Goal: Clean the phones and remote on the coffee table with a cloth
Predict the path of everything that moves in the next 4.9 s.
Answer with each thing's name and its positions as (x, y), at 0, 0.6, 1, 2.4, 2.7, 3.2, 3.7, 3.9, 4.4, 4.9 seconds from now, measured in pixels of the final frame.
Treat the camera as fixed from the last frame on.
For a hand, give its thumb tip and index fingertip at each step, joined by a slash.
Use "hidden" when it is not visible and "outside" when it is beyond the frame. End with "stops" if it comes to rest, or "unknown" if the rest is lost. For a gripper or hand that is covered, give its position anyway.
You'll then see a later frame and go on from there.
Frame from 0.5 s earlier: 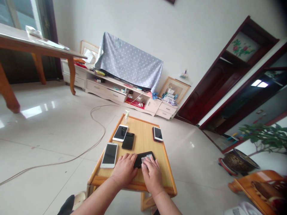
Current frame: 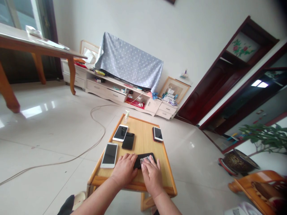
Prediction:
right hand: (144, 166)/(141, 161) (146, 164)/(146, 158) (145, 164)/(147, 157) (146, 165)/(142, 163) (144, 164)/(145, 157) (145, 164)/(144, 159) (148, 164)/(145, 161) (147, 163)/(146, 158) (150, 163)/(148, 159) (151, 163)/(149, 160)

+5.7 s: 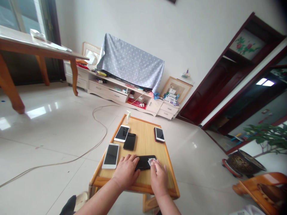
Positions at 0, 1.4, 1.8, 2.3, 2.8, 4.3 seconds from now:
right hand: (154, 164)/(151, 160) (154, 164)/(152, 161) (152, 165)/(150, 162) (152, 165)/(149, 163) (149, 166)/(146, 163) (146, 166)/(146, 159)

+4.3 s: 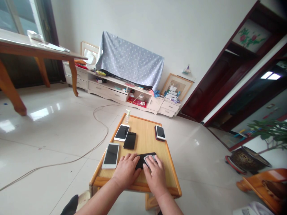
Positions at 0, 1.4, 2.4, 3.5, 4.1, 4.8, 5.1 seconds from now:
black smartphone with white sticker: (143, 161) (142, 160) (142, 160) (142, 161) (142, 160) (149, 160) (150, 159)
small white wiping cloth: (148, 158) (147, 159) (146, 160) (148, 159) (145, 158) (154, 156) (154, 157)
left hand: (139, 169)/(141, 157) (139, 169)/(141, 157) (139, 169)/(141, 158) (139, 168)/(141, 157) (136, 168)/(140, 156) (147, 169)/(146, 156) (151, 174)/(148, 154)
right hand: (146, 166)/(145, 159) (144, 167)/(143, 160) (144, 169)/(142, 164) (146, 167)/(144, 163) (144, 166)/(143, 156) (151, 156)/(155, 156) (154, 157)/(154, 159)

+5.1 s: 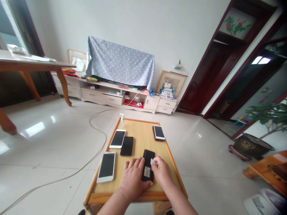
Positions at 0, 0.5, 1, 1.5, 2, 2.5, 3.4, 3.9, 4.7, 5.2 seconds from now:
black smartphone with white sticker: (148, 165) (151, 161) (153, 162) (154, 170) (157, 171) (156, 169) (154, 167) stops
small white wiping cloth: (153, 162) (156, 158) (158, 164) (158, 173) (160, 163) (163, 157) (157, 157) (159, 159) (156, 158) (158, 152)
left hand: (150, 183)/(146, 160) (152, 177)/(147, 159) (156, 189)/(150, 161) (155, 199)/(150, 168) (162, 191)/(151, 166) (156, 185)/(153, 166) (153, 181)/(150, 164) stops
right hand: (153, 162)/(153, 164) (158, 158)/(155, 160) (161, 165)/(157, 166) (161, 173)/(157, 175) (165, 166)/(161, 164) (168, 161)/(164, 158) (161, 158)/(157, 156) (163, 162)/(157, 161) (158, 164)/(153, 157) (158, 160)/(156, 152)

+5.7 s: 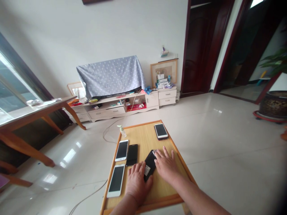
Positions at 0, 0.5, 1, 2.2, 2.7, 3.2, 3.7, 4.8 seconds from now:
small white wiping cloth: (155, 153) (157, 158) (155, 164) (151, 158) (146, 159) (149, 162) (154, 160) (154, 160)
right hand: (156, 161)/(153, 153) (159, 167)/(155, 158) (157, 172)/(153, 164) (153, 163)/(149, 158) (150, 164)/(146, 159) (153, 166)/(149, 161) (158, 165)/(153, 161) (156, 166)/(152, 161)

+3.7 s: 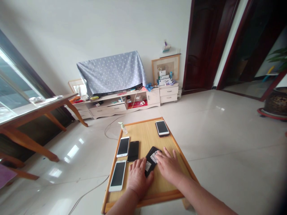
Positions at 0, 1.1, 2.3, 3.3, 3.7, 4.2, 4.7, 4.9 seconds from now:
small white wiping cloth: (155, 156) (155, 157) (149, 152) (153, 154) (156, 154) (156, 156) (157, 160) (159, 156)
right hand: (159, 162)/(154, 157) (157, 162)/(153, 157) (152, 157)/(148, 152) (157, 159)/(152, 154) (159, 159)/(154, 154) (159, 162)/(155, 156) (159, 167)/(155, 158) (161, 164)/(158, 157)

